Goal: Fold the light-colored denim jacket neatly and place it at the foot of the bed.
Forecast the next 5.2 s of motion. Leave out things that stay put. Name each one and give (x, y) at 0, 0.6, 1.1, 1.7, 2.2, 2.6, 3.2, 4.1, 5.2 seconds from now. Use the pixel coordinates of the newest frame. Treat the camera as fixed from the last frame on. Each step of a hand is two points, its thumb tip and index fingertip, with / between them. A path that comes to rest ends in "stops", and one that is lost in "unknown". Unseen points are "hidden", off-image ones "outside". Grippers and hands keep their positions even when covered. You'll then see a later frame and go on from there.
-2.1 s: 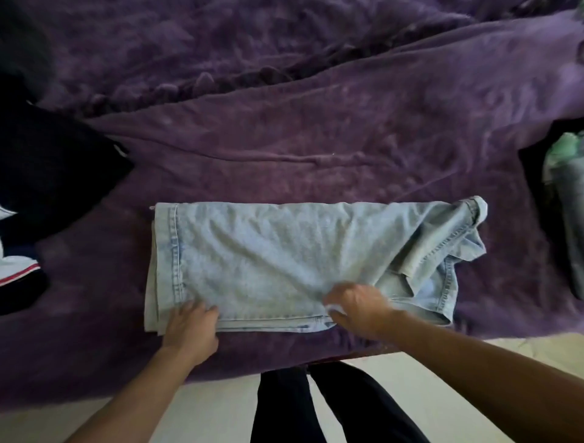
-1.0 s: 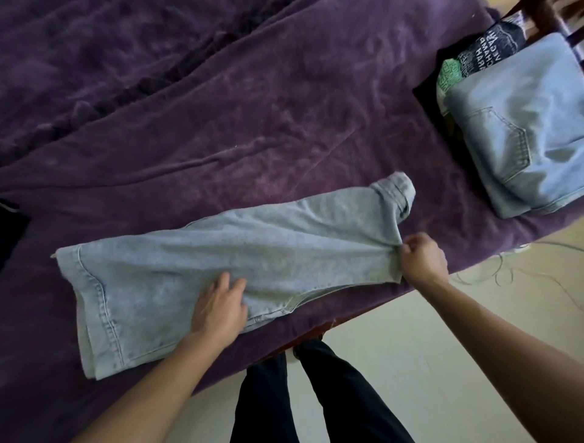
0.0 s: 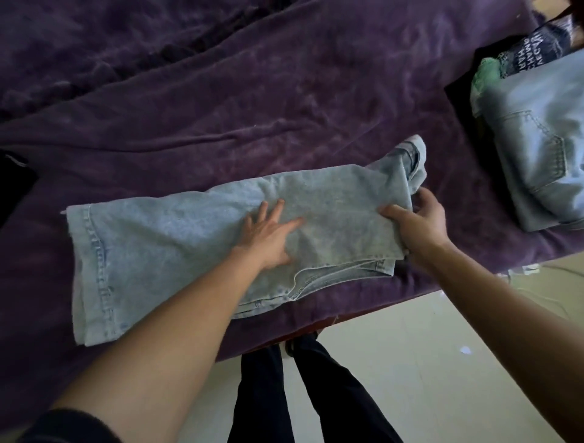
light blue denim jacket: (246, 228) (164, 259) (212, 253) (181, 255) (88, 272) (82, 284) (115, 276) (304, 301) outside
left hand: (293, 258)/(301, 213) (234, 222)/(211, 208) (211, 204)/(181, 170) (239, 217)/(229, 191) (27, 238)/(48, 238) (75, 300)/(68, 273) (88, 217)/(78, 186) (272, 268)/(261, 231) outside
right hand: (379, 206)/(395, 190) (272, 264)/(262, 246) (270, 228)/(265, 194) (281, 224)/(299, 212) (78, 259)/(86, 237) (76, 236)/(63, 211) (116, 218)/(136, 182) (352, 274)/(392, 240) outside

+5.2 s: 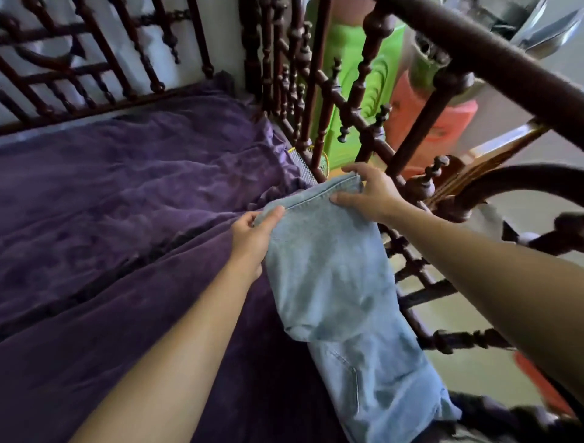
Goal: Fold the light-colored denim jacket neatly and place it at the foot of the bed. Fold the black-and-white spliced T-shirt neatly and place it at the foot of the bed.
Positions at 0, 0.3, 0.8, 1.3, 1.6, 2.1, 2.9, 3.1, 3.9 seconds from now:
light blue denim jacket: (327, 260) (320, 251) (311, 247) (312, 241) stops
left hand: (283, 209)/(274, 217) (282, 212)/(274, 217) (287, 259)/(283, 230) (267, 343)/(261, 342) outside unknown
right hand: (329, 195)/(342, 168) (321, 202)/(326, 178) (327, 270)/(328, 248) (329, 316)/(329, 303) (253, 425)/(249, 397) outside outside outside unknown

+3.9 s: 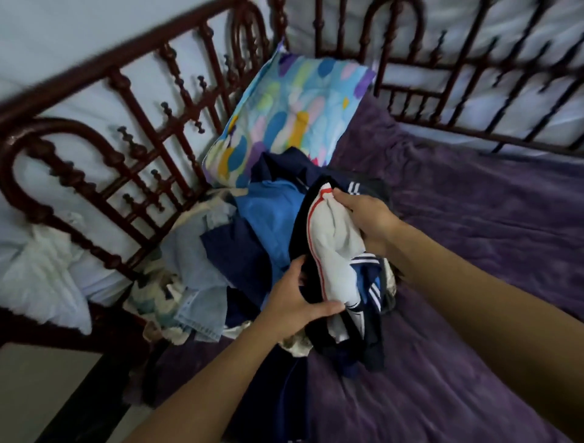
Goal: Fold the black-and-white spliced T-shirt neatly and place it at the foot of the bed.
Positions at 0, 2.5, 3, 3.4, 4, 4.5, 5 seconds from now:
black-and-white number 23 T-shirt: (336, 256) outside outside outside (498, 426) (521, 411) outside
left hand: (343, 305)/(314, 258) outside unknown

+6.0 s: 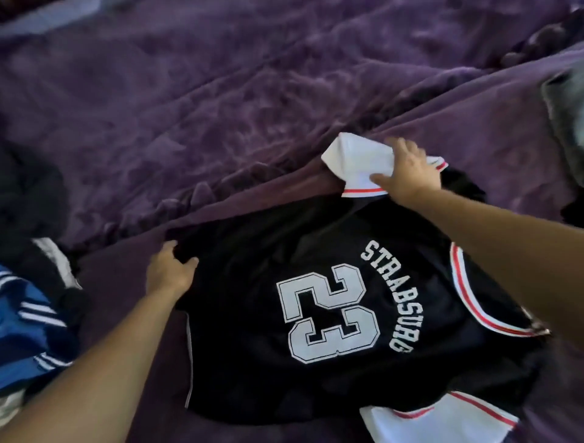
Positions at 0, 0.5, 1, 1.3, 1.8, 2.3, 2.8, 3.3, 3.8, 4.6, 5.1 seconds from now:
black-and-white number 23 T-shirt: (347, 311) (336, 288) (338, 295) (335, 308) (332, 331) (329, 335) (328, 251) (331, 226) (322, 236) (311, 227) (277, 239)
left hand: (195, 257)/(174, 241) (177, 211)/(170, 205) (228, 406)/(202, 392) (247, 426)/(245, 408) (273, 418)/(270, 390) (218, 410)/(220, 394) (172, 252)/(170, 242) (282, 248)/(278, 225) (297, 206)/(297, 189) (364, 203)/(370, 180) (260, 246)/(266, 239)
right hand: (372, 177)/(388, 143) (402, 125)/(402, 113) (395, 373)/(377, 334) outside/(402, 427) outside (522, 403)/(518, 391) (413, 123)/(416, 108) (376, 112)/(407, 94) (452, 194)/(423, 196) (430, 187)/(445, 187) (292, 217)/(291, 201)

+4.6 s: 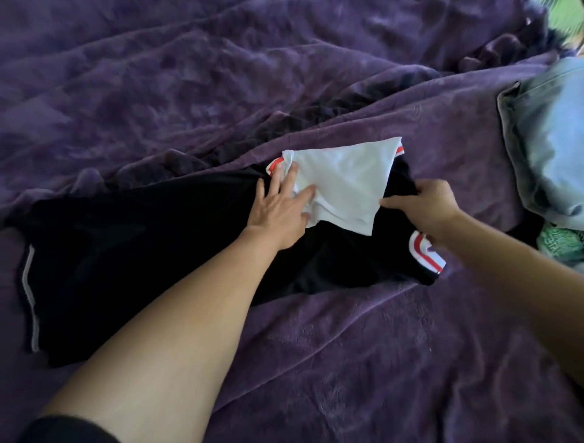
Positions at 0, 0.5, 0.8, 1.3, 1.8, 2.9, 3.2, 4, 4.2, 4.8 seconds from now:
black-and-white number 23 T-shirt: (237, 237) (175, 258) (167, 257) (182, 252) (109, 271) (126, 269) (87, 291) outside outside outside
left hand: (305, 212)/(313, 185) (158, 263)/(171, 252) (184, 282)/(153, 255) (190, 313)/(189, 282) (174, 351)/(170, 310) (56, 212)/(29, 180) (14, 256)/outside outside unknown
right hand: (380, 199)/(395, 200) (195, 229)/(198, 206) (205, 196)/(199, 170) (260, 197)/(283, 161) (87, 231)/(113, 180) (117, 228)/(115, 170) (97, 247)/(91, 207) outside outside outside

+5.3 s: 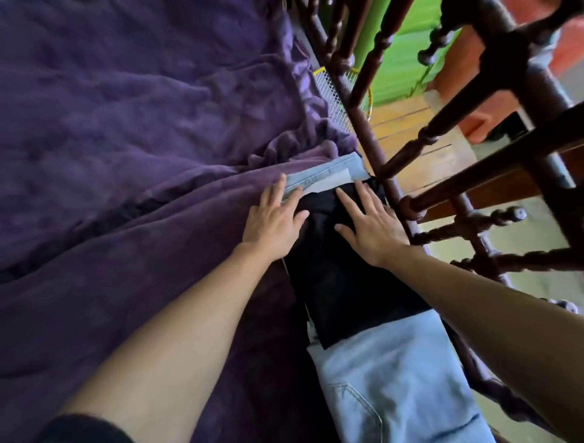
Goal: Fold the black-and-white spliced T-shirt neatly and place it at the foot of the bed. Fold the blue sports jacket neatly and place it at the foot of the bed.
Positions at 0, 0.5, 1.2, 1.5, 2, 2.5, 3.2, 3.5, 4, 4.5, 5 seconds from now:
black-and-white number 23 T-shirt: (351, 269) (326, 260) (326, 260) hidden hidden hidden hidden hidden hidden hidden hidden
left hand: (304, 212)/(296, 185) (241, 395)/(238, 378) unknown
right hand: (337, 224)/(341, 187) (342, 346)/(337, 322) unknown

